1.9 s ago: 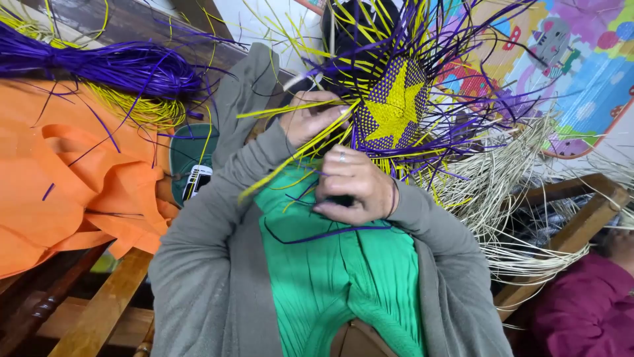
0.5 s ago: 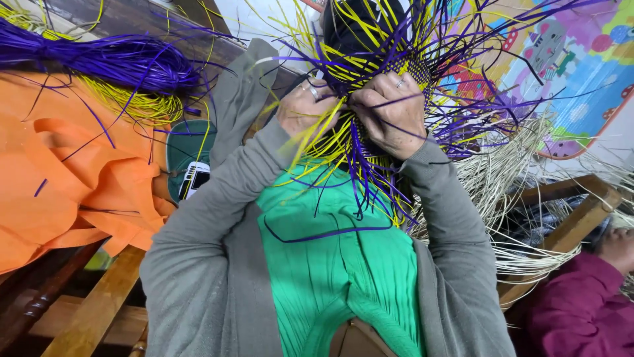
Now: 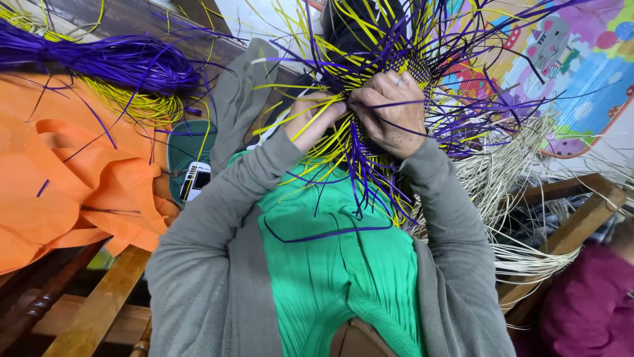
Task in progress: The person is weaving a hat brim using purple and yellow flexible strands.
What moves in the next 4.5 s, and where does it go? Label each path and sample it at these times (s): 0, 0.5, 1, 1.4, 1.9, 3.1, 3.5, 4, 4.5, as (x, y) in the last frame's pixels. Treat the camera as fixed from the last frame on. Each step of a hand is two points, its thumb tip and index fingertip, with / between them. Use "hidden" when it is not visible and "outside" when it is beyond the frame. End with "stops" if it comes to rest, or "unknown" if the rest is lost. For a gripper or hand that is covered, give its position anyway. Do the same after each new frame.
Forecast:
left hand: (343, 109)/(339, 113) (341, 103)/(336, 100) (340, 115)/(336, 104) (343, 109)/(342, 109) (341, 110)/(339, 108) (340, 110)/(339, 119) (344, 106)/(340, 108) stops
right hand: (349, 101)/(351, 98) (347, 112)/(355, 100) (350, 115)/(349, 108) (347, 108)/(350, 104) (348, 128)/(351, 127) (378, 96)/(394, 65) (355, 103)/(355, 96) (350, 114)/(352, 106) (345, 106)/(346, 106)

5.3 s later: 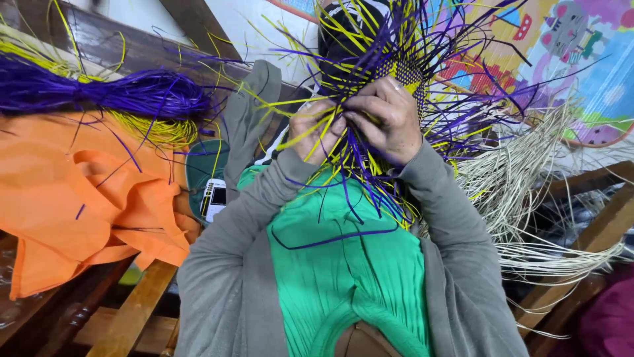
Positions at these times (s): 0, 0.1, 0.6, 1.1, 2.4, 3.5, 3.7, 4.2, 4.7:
purple and yellow woven hat with star pattern: (394, 93) (394, 95) (391, 102) (396, 98) (390, 108) (393, 106) stops
left hand: (343, 119)/(342, 112) (341, 115)/(339, 107) (352, 112)/(346, 112) (351, 120)/(346, 109) (338, 120)/(340, 125) (336, 127)/(332, 134) (337, 122)/(335, 124) stops
right hand: (347, 110)/(349, 106) (349, 114)/(352, 112) (397, 190)/(393, 193) (347, 116)/(351, 108) (357, 166)/(342, 165) (337, 118)/(339, 116) (350, 125)/(345, 127) (343, 113)/(344, 112) (350, 124)/(348, 123)

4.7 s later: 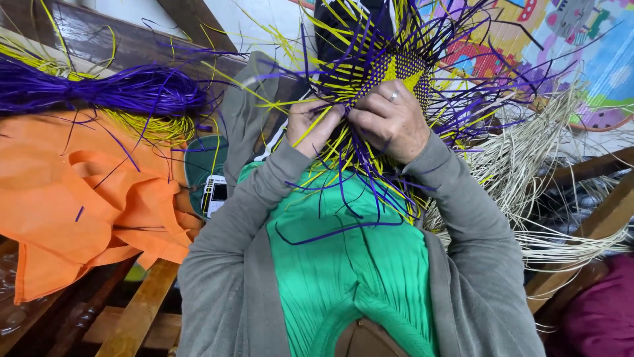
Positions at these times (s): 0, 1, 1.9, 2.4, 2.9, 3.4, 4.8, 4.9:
left hand: (342, 112)/(339, 113) (345, 106)/(344, 106) (347, 107)/(337, 94) (344, 115)/(343, 103) (350, 103)/(347, 101) (329, 110)/(330, 107) (347, 110)/(343, 109) (342, 113)/(340, 112)
right hand: (349, 116)/(348, 114) (345, 110)/(347, 106) (348, 125)/(349, 119) (346, 111)/(341, 99) (310, 177)/(318, 177) (390, 131)/(377, 120) (348, 107)/(347, 110) (344, 105)/(344, 105)

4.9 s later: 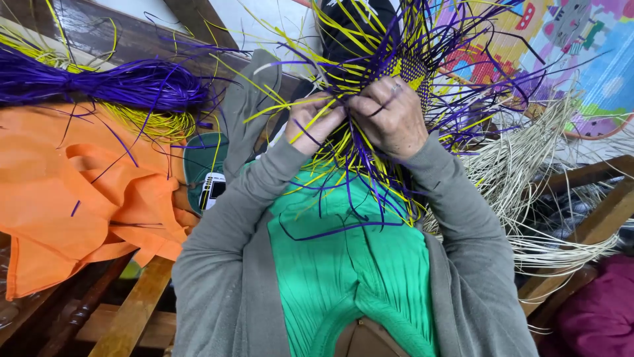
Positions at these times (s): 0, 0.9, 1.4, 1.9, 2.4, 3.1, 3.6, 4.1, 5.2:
left hand: (347, 113)/(345, 112) (349, 115)/(344, 114) (344, 114)/(352, 114) (350, 119)/(348, 109) (349, 111)/(350, 108) (351, 109)/(349, 105) (361, 107)/(358, 105) (356, 105)/(355, 102) (359, 87)/(357, 85)
right hand: (350, 105)/(350, 104) (343, 111)/(344, 106) (350, 111)/(348, 106) (358, 105)/(351, 103) (354, 106)/(355, 100) (362, 117)/(354, 108) (357, 141)/(364, 112) (340, 186)/(345, 152) (358, 172)/(356, 170)

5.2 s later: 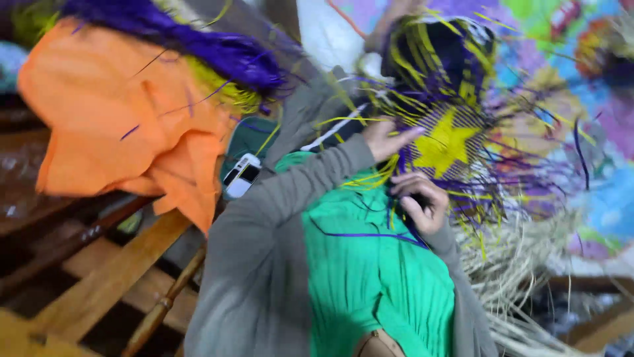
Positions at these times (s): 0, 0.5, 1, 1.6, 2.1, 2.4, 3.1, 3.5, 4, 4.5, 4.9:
purple and yellow woven hat with star pattern: (444, 145) (445, 148) (439, 151) (437, 143) (448, 122) (452, 124) (466, 109) (480, 127) (468, 125) (469, 125) (473, 114)
left hand: (423, 132)/(419, 132) (420, 142)/(411, 140) (388, 130)/(381, 125) (289, 82)/(280, 82) (288, 50)/(259, 17) (266, 74)/(255, 60) (321, 33)/(314, 23) (333, 36)/(316, 44) (346, 46)/(352, 26) (353, 61)/(355, 34) (349, 44)/(349, 43)
right hand: (403, 201)/(397, 200) (385, 185)/(408, 181) (382, 171)/(403, 179) (431, 147)/(443, 158) (425, 124)/(441, 141) (454, 114)/(464, 124) (455, 105)/(463, 119) (469, 119)/(472, 137) (457, 118)/(457, 127) outside outside

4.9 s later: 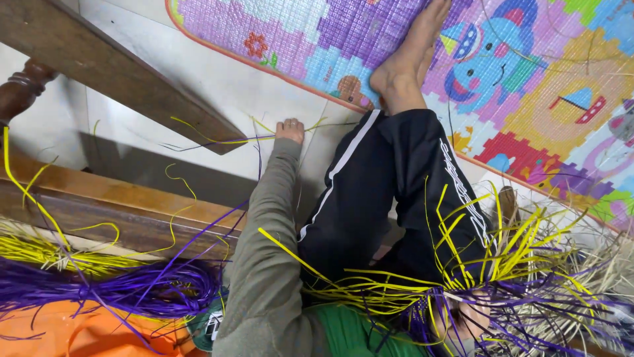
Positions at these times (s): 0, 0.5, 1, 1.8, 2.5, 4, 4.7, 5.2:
purple and yellow woven hat with star pattern: (458, 300) (452, 295) outside outside outside outside outside (279, 283)
few loose yellow and purple strands: (285, 133) (293, 56) outside outside (34, 354) outside outside hidden
left hand: (297, 128)/(298, 126) (294, 55)/(300, 53) outside outside outside outside outside outside/(229, 328)
right hand: (445, 11)/outside (407, 74)/(429, 55) outside outside outside outside outside outside

